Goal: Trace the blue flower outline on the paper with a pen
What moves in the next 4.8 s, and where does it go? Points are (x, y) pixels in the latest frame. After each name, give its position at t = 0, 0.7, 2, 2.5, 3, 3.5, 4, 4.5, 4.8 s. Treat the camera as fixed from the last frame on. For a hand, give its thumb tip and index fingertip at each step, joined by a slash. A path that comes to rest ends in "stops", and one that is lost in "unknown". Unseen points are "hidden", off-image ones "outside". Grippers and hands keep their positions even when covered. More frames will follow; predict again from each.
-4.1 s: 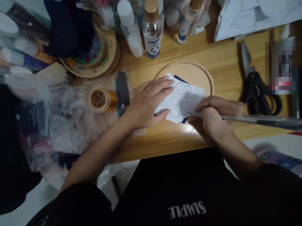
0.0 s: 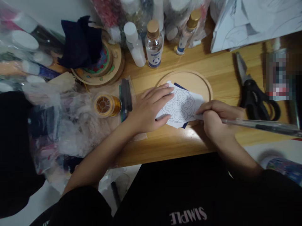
right hand: (205, 112)/(197, 117) (205, 111)/(196, 116) (206, 111)/(197, 115) (207, 111)/(197, 115) (207, 111)/(197, 114) (209, 111)/(200, 112) (208, 107)/(198, 108) stops

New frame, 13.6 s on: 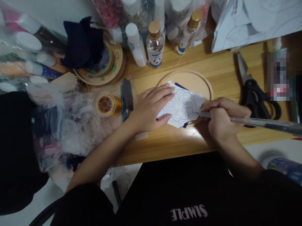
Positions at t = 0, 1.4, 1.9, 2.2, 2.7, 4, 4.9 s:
clear plastic pen: (250, 122) (247, 122) (247, 122) (246, 121) (246, 121) (257, 127) (210, 131)
left hand: (168, 115)/(177, 97) (169, 115)/(177, 97) (168, 115)/(177, 97) (168, 114)/(178, 97) (168, 115)/(177, 97) (168, 114)/(176, 97) (168, 114)/(179, 102)
right hand: (210, 110)/(200, 111) (211, 112)/(200, 112) (211, 112)/(200, 112) (210, 111)/(199, 112) (210, 111)/(199, 112) (223, 98)/(213, 99) (199, 117)/(190, 110)

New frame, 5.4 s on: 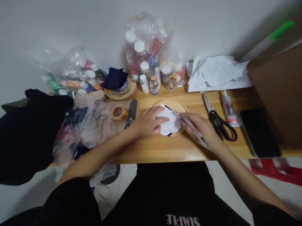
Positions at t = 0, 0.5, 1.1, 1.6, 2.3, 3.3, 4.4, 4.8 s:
clear plastic pen: (196, 132) (201, 129) (207, 124) (205, 124) (207, 123) stops

